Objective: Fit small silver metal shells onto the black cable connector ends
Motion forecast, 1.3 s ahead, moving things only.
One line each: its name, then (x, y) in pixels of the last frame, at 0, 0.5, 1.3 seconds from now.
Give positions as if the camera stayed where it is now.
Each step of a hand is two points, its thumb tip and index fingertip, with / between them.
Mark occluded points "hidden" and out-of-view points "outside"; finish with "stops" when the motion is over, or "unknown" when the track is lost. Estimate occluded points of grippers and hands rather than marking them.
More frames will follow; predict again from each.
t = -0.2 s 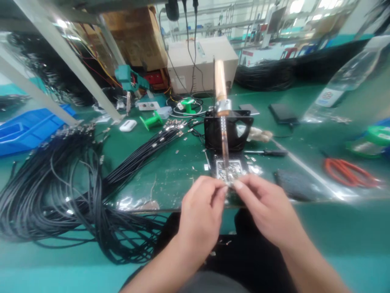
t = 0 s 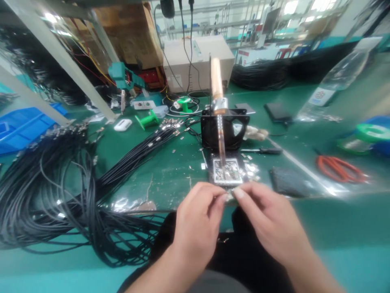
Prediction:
black cable with silver connector: (227, 195) (229, 206) (227, 221)
left hand: (221, 194)/(227, 198) (223, 207)/(230, 213) (221, 221)/(225, 227)
right hand: (235, 189)/(235, 203) (238, 204)/(238, 220) (232, 217)/(239, 237)

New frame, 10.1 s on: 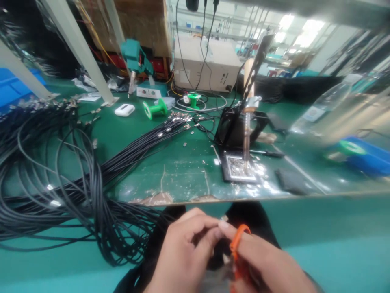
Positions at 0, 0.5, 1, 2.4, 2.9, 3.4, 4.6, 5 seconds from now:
orange-handled scissors: hidden (273, 248) (256, 247) (245, 262) (252, 263) (258, 264) (268, 260) (251, 265)
black cable with silver connector: (221, 221) (223, 226) (225, 227) (226, 228) (226, 232) (228, 232) (228, 242) (223, 238)
left hand: (221, 227)/(227, 239) (219, 229)/(217, 222) (219, 234)/(223, 240) (225, 232)/(228, 238) (222, 231)/(225, 245) (224, 231)/(223, 245) (231, 238)/(224, 250) (228, 237)/(227, 244)

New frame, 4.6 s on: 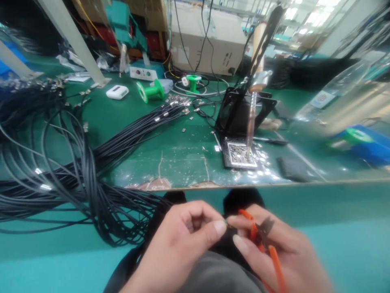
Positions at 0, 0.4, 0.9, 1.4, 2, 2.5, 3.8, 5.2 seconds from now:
orange-handled scissors: (266, 243) (248, 247) (269, 239) (247, 237) (245, 239) (244, 240) (248, 239) (244, 240)
black cable with silver connector: (226, 225) (221, 222) (225, 223) (231, 237) (231, 244) (230, 242) (232, 243) (229, 235)
left hand: (229, 222)/(222, 234) (226, 221)/(225, 228) (230, 228)/(225, 230) (231, 237)/(226, 247) (231, 242)/(224, 253) (232, 241)/(224, 251) (234, 241)/(227, 250) (231, 232)/(223, 242)
right hand: (235, 235)/(226, 228) (240, 237)/(223, 227) (247, 225)/(248, 228) (239, 227)/(247, 244) (241, 228)/(244, 243) (241, 227)/(246, 245) (242, 224)/(252, 243) (241, 226)/(251, 248)

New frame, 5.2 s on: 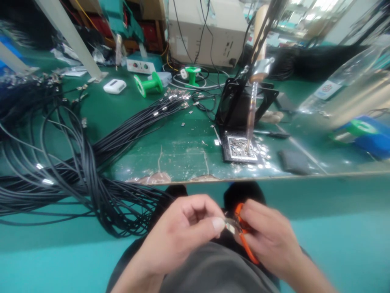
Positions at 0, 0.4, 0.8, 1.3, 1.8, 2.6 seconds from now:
orange-handled scissors: (243, 231) (240, 238) (239, 235) (237, 230) (234, 228) (268, 218)
black cable with silver connector: (227, 226) (225, 228) (223, 230) (216, 226) (214, 224) (228, 221)
left hand: (229, 223)/(221, 233) (223, 222)/(214, 233) (220, 226)/(214, 237) (215, 218)/(207, 229) (211, 216)/(205, 228) (227, 218)/(219, 231)

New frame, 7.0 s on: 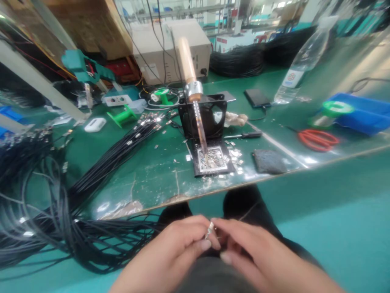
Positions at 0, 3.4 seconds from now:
black cable with silver connector: (209, 231) (194, 221)
left hand: (210, 241)/(224, 260) (208, 220)/(211, 224)
right hand: (231, 258)/(210, 234) (231, 249)/(222, 205)

